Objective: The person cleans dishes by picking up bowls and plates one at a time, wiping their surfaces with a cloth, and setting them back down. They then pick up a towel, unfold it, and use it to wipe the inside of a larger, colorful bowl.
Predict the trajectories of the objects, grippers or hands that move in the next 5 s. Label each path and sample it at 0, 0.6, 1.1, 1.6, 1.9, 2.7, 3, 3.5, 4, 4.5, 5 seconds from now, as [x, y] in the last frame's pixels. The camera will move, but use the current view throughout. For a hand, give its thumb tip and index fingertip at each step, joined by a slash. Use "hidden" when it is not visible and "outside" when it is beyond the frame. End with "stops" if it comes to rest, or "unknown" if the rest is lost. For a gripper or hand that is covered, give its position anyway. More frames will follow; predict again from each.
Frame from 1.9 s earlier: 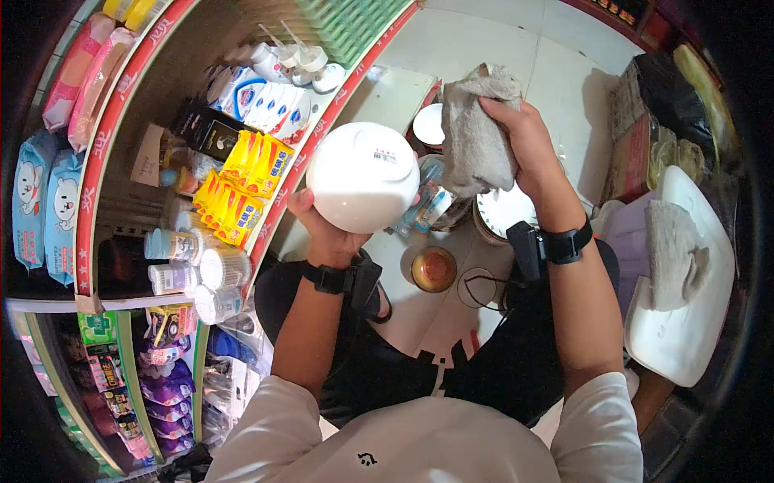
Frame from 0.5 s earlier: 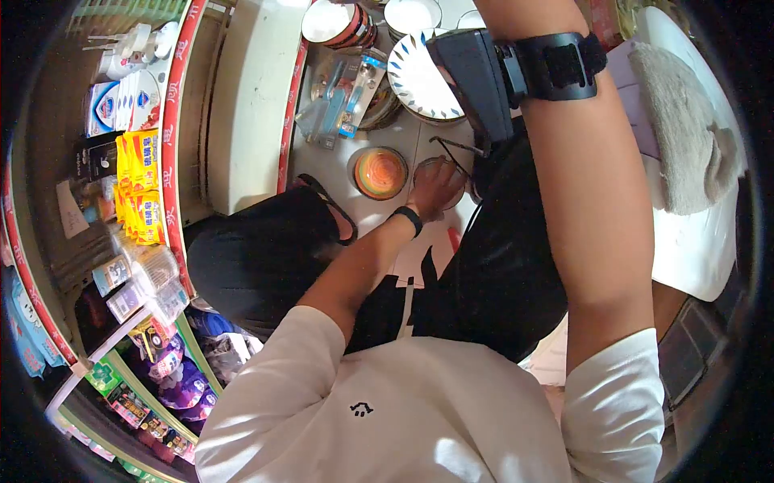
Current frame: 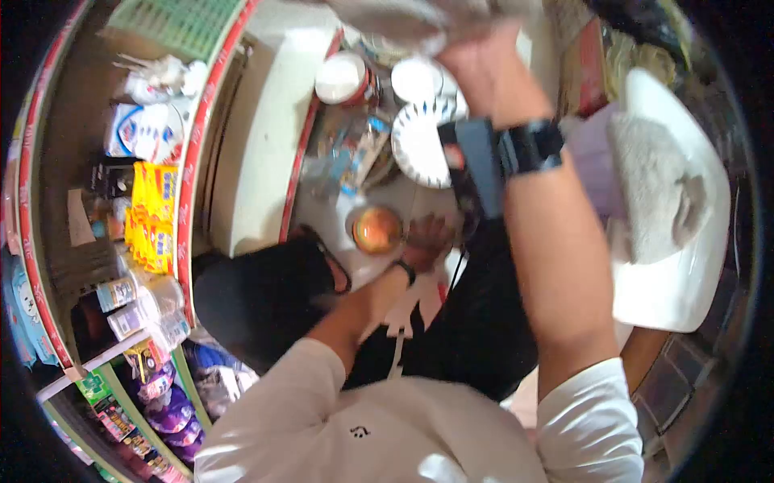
grey cloth: hidden [366, 39] [265, 147] [192, 146] [192, 170] [210, 189] [265, 179] [290, 103] [263, 136] [257, 136] [239, 160]

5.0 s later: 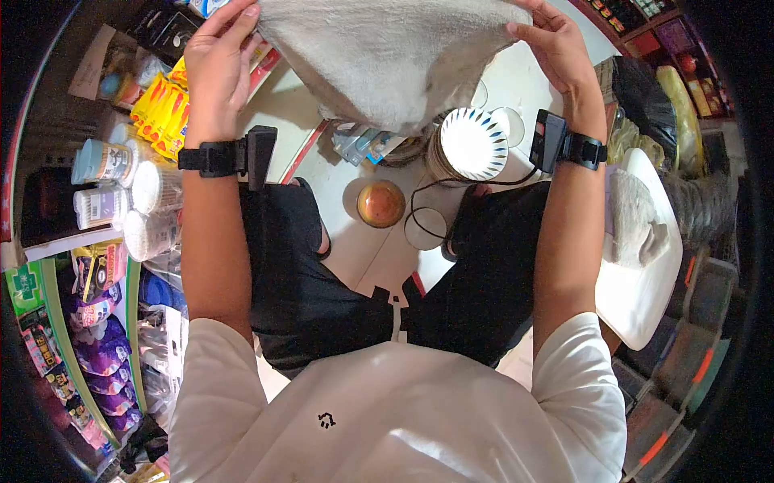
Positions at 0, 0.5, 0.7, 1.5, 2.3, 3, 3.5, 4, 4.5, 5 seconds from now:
grey cloth: [387, 54] [387, 46] [379, 53] [399, 37] [415, 86] [378, 77] [394, 66] [434, 52] [423, 105] [413, 76]
left hand: [249, 10]/outside outside outside [286, 27]/[285, 10] [316, 50]/[326, 24] outside outside [353, 24]/outside [328, 110]/[330, 86] [296, 60]/[297, 44]
right hand: [512, 25]/outside [521, 17]/[522, 6] [527, 12]/[529, 13] [540, 1]/[530, 2] [517, 24]/[504, 26] [512, 19]/[511, 6] [523, 30]/[525, 25] [543, 31]/[506, 30] [504, 89]/[505, 70] [515, 86]/[519, 67]

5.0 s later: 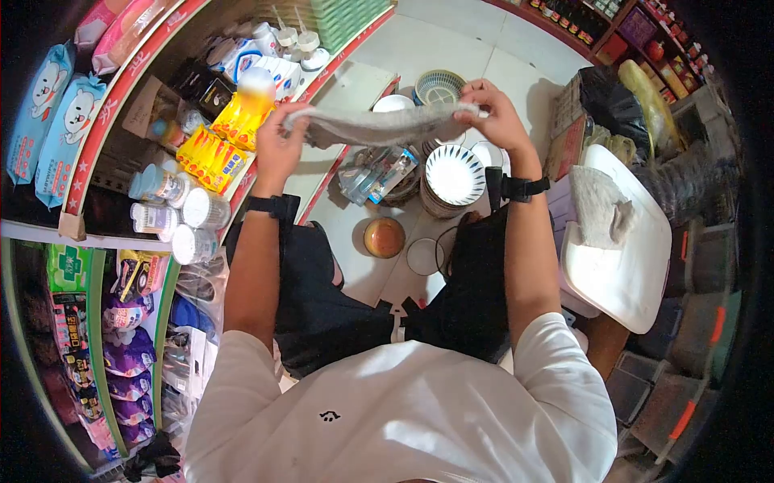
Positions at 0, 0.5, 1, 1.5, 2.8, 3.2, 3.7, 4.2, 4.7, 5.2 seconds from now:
grey cloth: [385, 124] [371, 92] [373, 101] [373, 118] [378, 131] [374, 145] [381, 157] [450, 113] [476, 120] [480, 112]
left hand: [307, 120]/[307, 109] [294, 83]/[289, 76] [295, 77]/[291, 77] [295, 95]/[288, 89] [318, 95]/[347, 84] [310, 110]/[307, 98] [371, 121]/[372, 118] [315, 117]/[317, 117] [371, 242]/[357, 244] [366, 229]/[359, 232]
right hand: [461, 118]/[463, 103] [444, 61]/[444, 58] [447, 58]/[444, 58] [442, 68]/[437, 73] [402, 98]/[362, 101] [418, 110]/[387, 112] [404, 114]/[367, 118] [452, 125]/[428, 122] [489, 130]/[466, 121] [495, 120]/[475, 106]

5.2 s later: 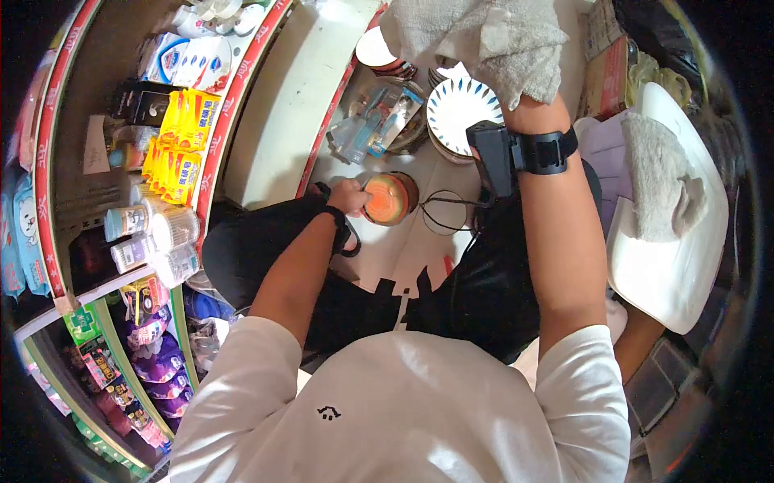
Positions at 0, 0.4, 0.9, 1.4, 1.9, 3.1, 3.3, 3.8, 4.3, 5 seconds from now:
grey cloth: [484, 34] [479, 32] [488, 31] [493, 45] [497, 50] [468, 9] [445, 23] [421, 36] [425, 32] [453, 20]
orange and green striped bowl: [386, 198] [378, 188] [390, 158] [409, 161] [411, 156] [177, 287] [187, 325] [177, 384] [208, 408] [273, 436]
left hand: [367, 193]/[361, 196] [360, 189]/[365, 181] [393, 179]/[372, 152] [407, 186]/[390, 158] [399, 180]/[397, 152] [191, 317]/[179, 292] [210, 345]/[196, 326] [204, 388]/[187, 380] [230, 409]/[209, 410] [290, 436]/[280, 440]
right hand: [509, 43]/[474, 26] [508, 38]/[474, 18] [520, 40]/[491, 13] [536, 52]/[517, 17] [540, 55]/[530, 16] [496, 33]/outside [444, 35]/outside [431, 46]/[412, 8] [437, 35]/[424, 1] [483, 25]/[469, 5]

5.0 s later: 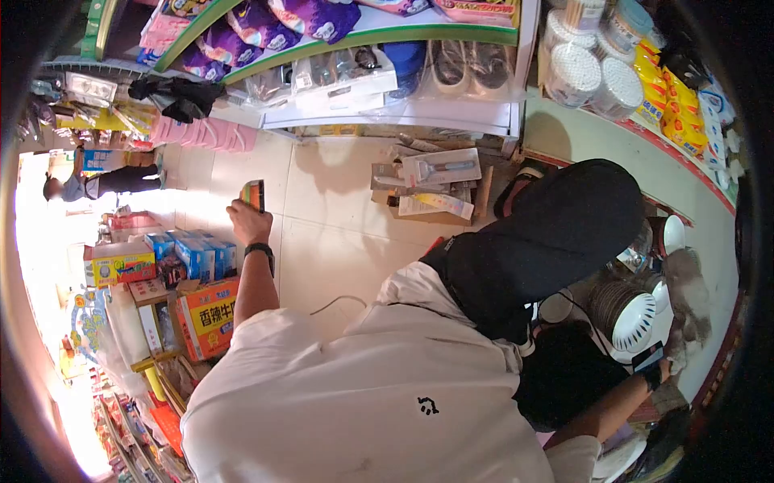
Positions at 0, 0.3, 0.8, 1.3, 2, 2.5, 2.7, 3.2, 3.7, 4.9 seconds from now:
grey cloth: [687, 302] [687, 301] [689, 299] [690, 297] [696, 354] [686, 298] [678, 291] [668, 289] stops
orange and green striped bowl: [253, 197] [264, 197] [288, 214] [366, 122] [721, 313] [706, 282] [707, 287] [697, 275] [687, 278] [679, 275]
left hand: [261, 214]/[247, 203] [267, 211]/[251, 203] [284, 215]/[270, 209] [344, 128]/[351, 113] [711, 332]/[731, 271] [694, 300]/[709, 270] [692, 293]/[718, 265] [684, 283]/[704, 249] [680, 283]/[698, 263] [681, 278]/[693, 259]
right hand: [682, 324]/[695, 316] [680, 326]/[694, 322] [676, 318]/[692, 314] [687, 308]/[707, 318] [709, 316]/[723, 322] [703, 285]/[702, 294] [693, 283]/[690, 289] [690, 282]/[683, 294] [689, 281]/[690, 288] [684, 280]/[687, 282]

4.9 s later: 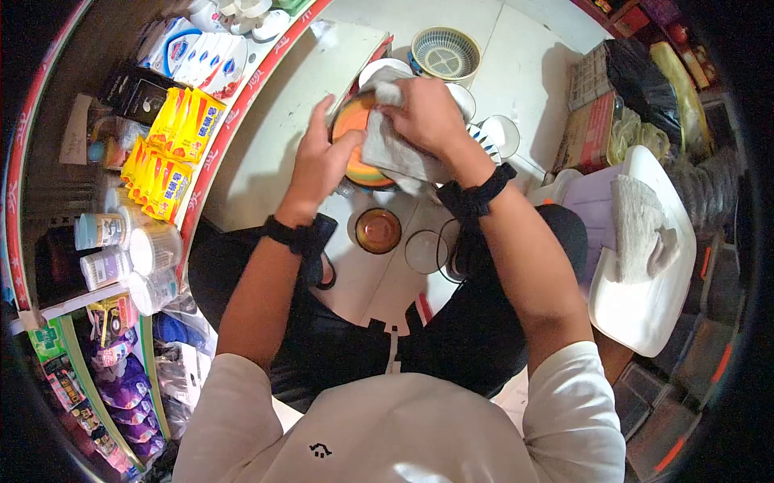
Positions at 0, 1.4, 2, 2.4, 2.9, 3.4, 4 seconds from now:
grey cloth: [397, 139] [384, 131] [388, 109] [371, 105] [399, 67] [338, 75] [469, 114]
orange and green striped bowl: [363, 139] [372, 88] [367, 88] [363, 58] [306, 131] [314, 137] [342, 162]
left hand: [362, 140]/[351, 102] [357, 115]/[320, 82] [349, 127]/[309, 78] [324, 99]/[296, 68] [279, 113]/[316, 87] [324, 76]/[354, 55] [311, 140]/[309, 130]
right hand: [388, 111]/[397, 101] [385, 97]/[391, 98] [402, 74]/[400, 54] [378, 70]/[391, 55] [460, 25]/[417, 33] [327, 116]/[317, 82] [518, 29]/[481, 36]

